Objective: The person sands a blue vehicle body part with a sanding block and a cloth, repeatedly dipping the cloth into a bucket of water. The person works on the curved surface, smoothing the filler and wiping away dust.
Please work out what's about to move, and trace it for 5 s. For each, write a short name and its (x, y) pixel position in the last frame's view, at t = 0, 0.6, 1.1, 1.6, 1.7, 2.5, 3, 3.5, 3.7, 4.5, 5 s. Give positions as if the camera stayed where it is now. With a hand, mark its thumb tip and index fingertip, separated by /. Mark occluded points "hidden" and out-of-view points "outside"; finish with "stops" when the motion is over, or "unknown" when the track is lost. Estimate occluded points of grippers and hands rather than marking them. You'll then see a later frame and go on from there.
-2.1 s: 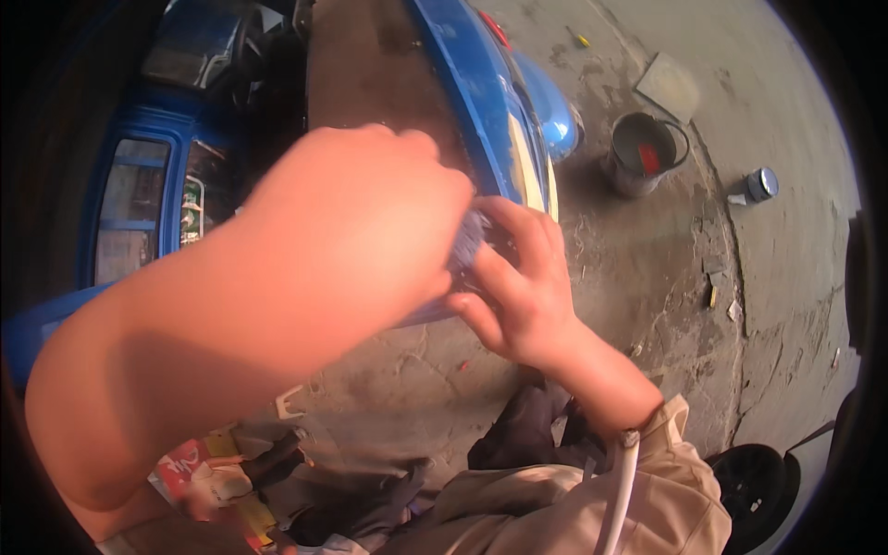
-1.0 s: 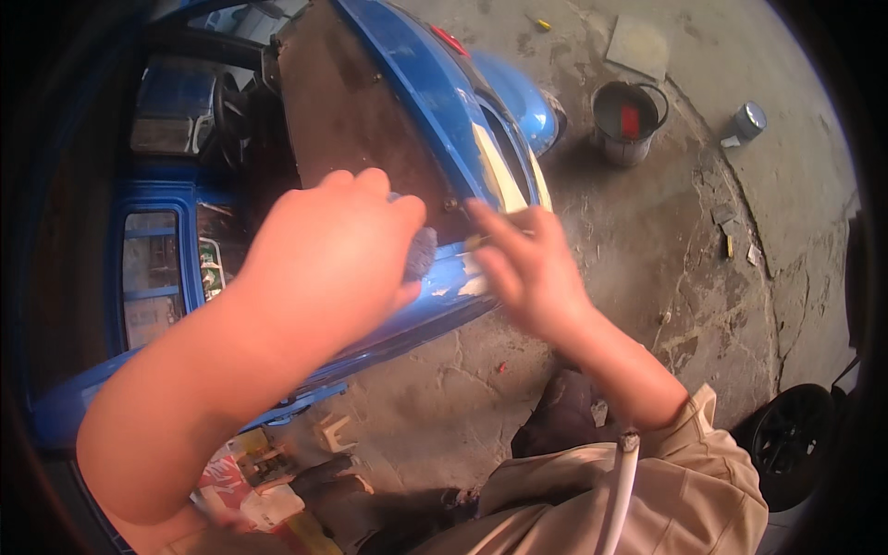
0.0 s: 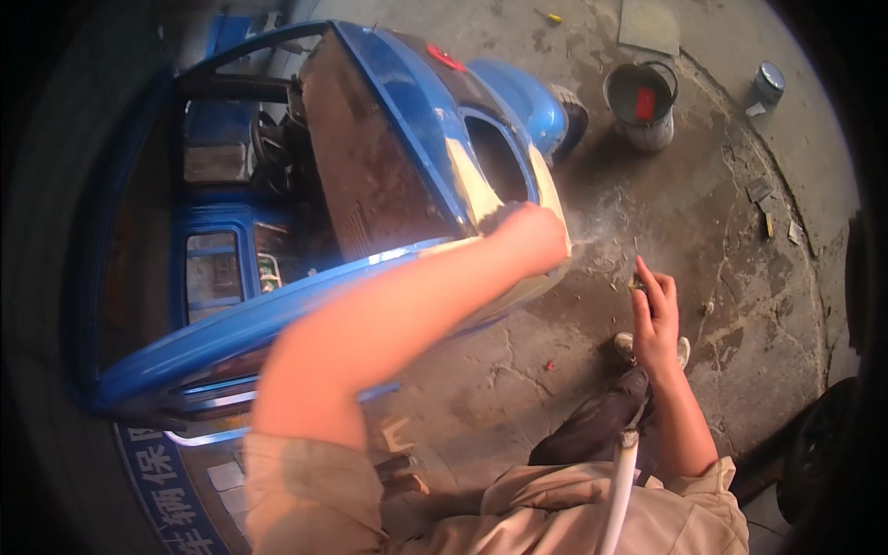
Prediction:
blue-gray cloth: (502, 219) (369, 260) (221, 315) (223, 313) (225, 310) (234, 285) (533, 109) (525, 47) (579, 67) (599, 68) (606, 55)
dark sanding block: (638, 282) (593, 283) (442, 311) (503, 298) (518, 289) (634, 217) (588, 198) (606, 46) (603, 24) (610, 12) outside
left hand: (535, 258)/(533, 250) (384, 269)/(388, 255) (226, 306)/(208, 300) (229, 305)/(208, 298) (229, 305)/(208, 298) (232, 282)/(215, 279) (548, 88)/(513, 88) (535, 34)/(513, 38) (587, 45)/(579, 47) (610, 51)/(600, 45) (600, 19)/(605, 27)
right hand: (634, 293)/(637, 259) (585, 313)/(601, 236) (436, 343)/(441, 245) (502, 323)/(481, 238) (515, 314)/(499, 242) (630, 156)/(604, 193) (543, 68)/(514, 94) outside/(579, 27) outside/(592, 9) (612, 2)/(619, 15) outside

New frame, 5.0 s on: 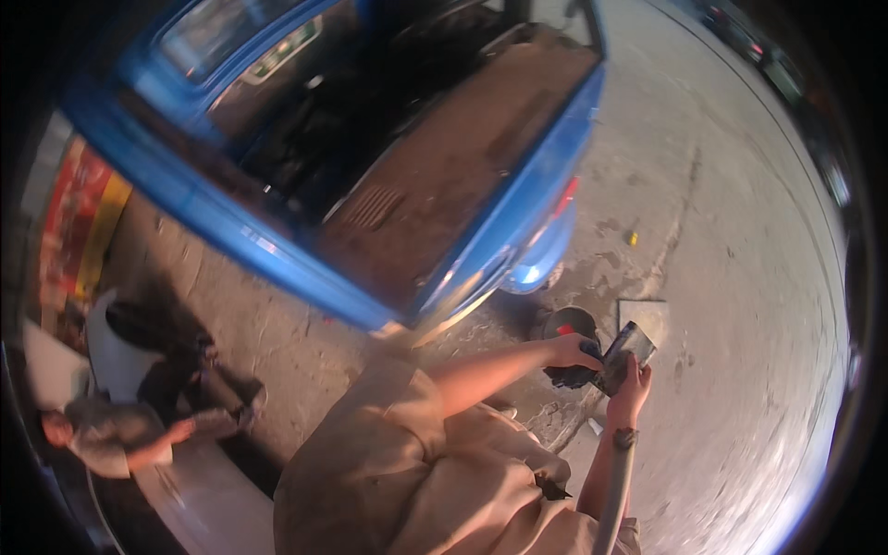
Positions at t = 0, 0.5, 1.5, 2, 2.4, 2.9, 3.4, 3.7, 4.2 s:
blue-gray cloth: (574, 366) (551, 364) (583, 395) (582, 394) (588, 389) (598, 382) (591, 388) (582, 392) (566, 391)
dark sanding block: (624, 357) (599, 355) (619, 353) (622, 365) (625, 365) (640, 357) (624, 347) (613, 350) (610, 361)
left hand: (601, 367)/(599, 363) (571, 366)/(568, 358) (600, 398)/(596, 338) (602, 392)/(595, 363) (604, 388)/(593, 353) (616, 390)/(616, 343) (614, 389)/(611, 341) (603, 394)/(612, 363) (585, 375)/(597, 352)
right hand: (634, 354)/(635, 354) (603, 359)/(609, 343) (612, 366)/(619, 355) (622, 378)/(626, 367) (626, 378)/(629, 372) (641, 367)/(644, 358) (624, 369)/(626, 353) (610, 371)/(614, 361) (601, 405)/(616, 377)

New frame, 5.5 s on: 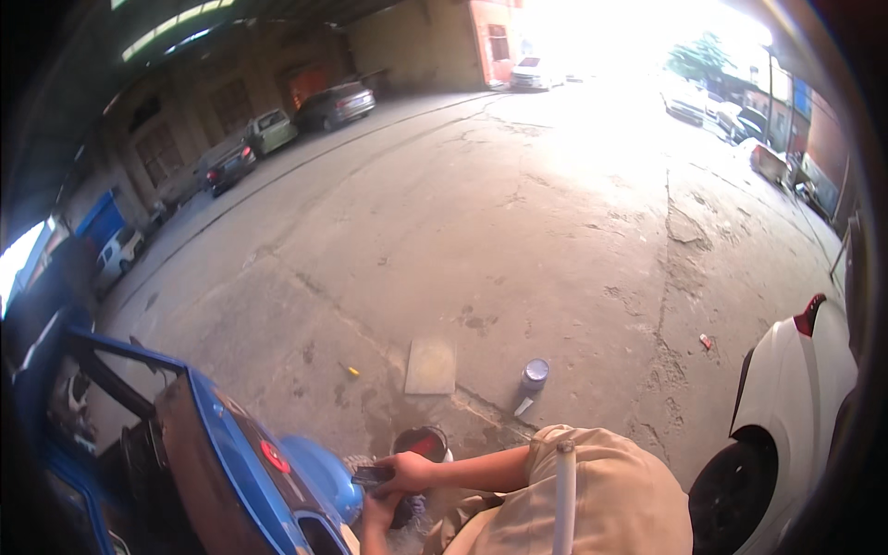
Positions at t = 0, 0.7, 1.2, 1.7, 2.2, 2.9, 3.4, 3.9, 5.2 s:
blue-gray cloth: (405, 512) (435, 464) (426, 469) (441, 465) (424, 461) (404, 547) outside outside outside
dark sanding block: (372, 475) (487, 424) (567, 451) (562, 446) (545, 432) (567, 507) outside outside outside
left hand: (403, 491)/(393, 481) (430, 454)/(427, 453) (439, 466)/(429, 463) (446, 467)/(439, 468) (430, 474)/(419, 472) outside/(398, 548) outside outside outside
right hand: (379, 492)/(377, 466) (488, 417)/(483, 424) (569, 444)/(566, 449) (567, 439)/(562, 444) (544, 426)/(538, 434) (576, 497)/(564, 497) outside outside outside

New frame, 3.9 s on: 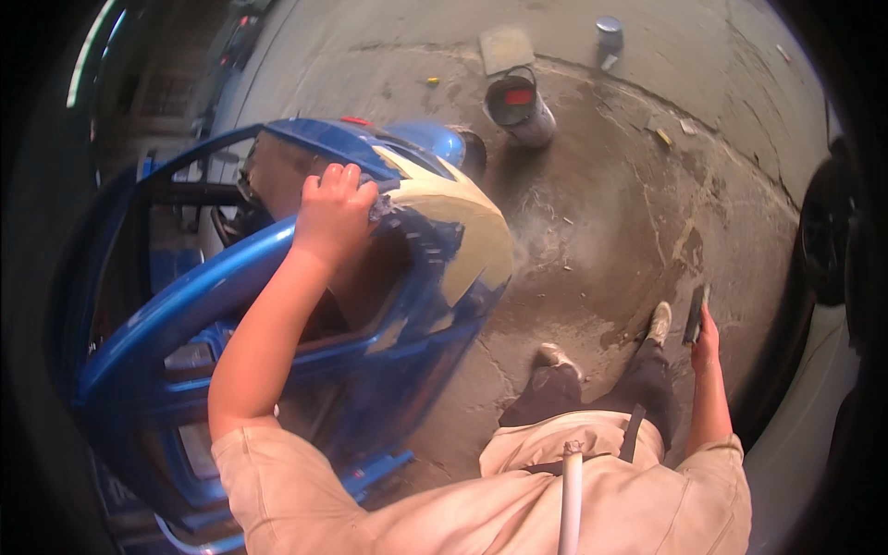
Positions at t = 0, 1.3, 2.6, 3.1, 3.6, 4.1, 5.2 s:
blue-gray cloth: (372, 198) (333, 212) (247, 239) (259, 232) (263, 230) (268, 228) (287, 222)
dark sanding block: (695, 315) (474, 200) (415, 189) (441, 199) (479, 208) (404, 192) (393, 190)
left hand: (366, 211)/(363, 194) (314, 235)/(315, 227) (230, 272)/(229, 251) (241, 265)/(238, 246) (247, 263)/(245, 242) (254, 257)/(255, 234) (269, 256)/(271, 234)
right hand: (708, 303)/(699, 299) (454, 199)/(478, 194) (397, 198)/(429, 180) (425, 209)/(455, 191) (456, 205)/(480, 201) (406, 202)/(439, 185) (388, 207)/(421, 186)

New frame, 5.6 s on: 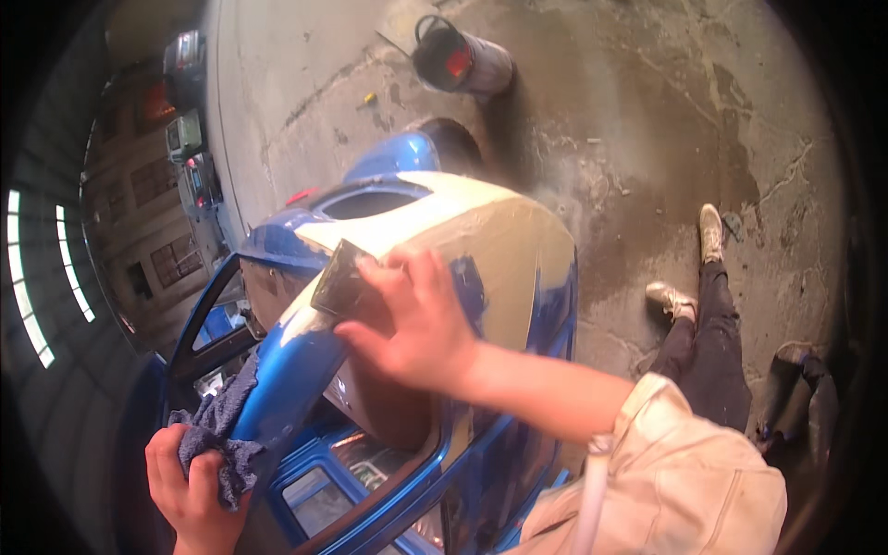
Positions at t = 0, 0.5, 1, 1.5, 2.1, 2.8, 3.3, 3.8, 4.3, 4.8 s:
blue-gray cloth: (222, 433) (222, 430) (228, 415) (271, 366) (307, 293) (211, 476) (203, 467) (200, 466) (204, 462) (201, 457)
dark sanding block: (350, 284) (497, 210) (493, 228) (486, 265) (501, 194) (497, 259) (492, 204) (510, 287) (512, 315) (507, 224)
left hand: (235, 472)/(205, 464) (233, 462)/(205, 454) (239, 442)/(216, 437) (297, 424)/(263, 409) (351, 337)/(346, 342) (230, 495)/(219, 512) (229, 488)/(216, 511) (225, 490)/(210, 512) (227, 488)/(211, 506) (227, 481)/(211, 503)
right hand: (358, 317)/(381, 258) (468, 232)/(491, 204) (483, 242)/(506, 221) (473, 289)/(499, 246) (486, 213)/(509, 185) (483, 275)/(504, 238) (485, 237)/(502, 196) (496, 306)/(510, 264) (495, 325)/(514, 283) (495, 250)/(514, 215)

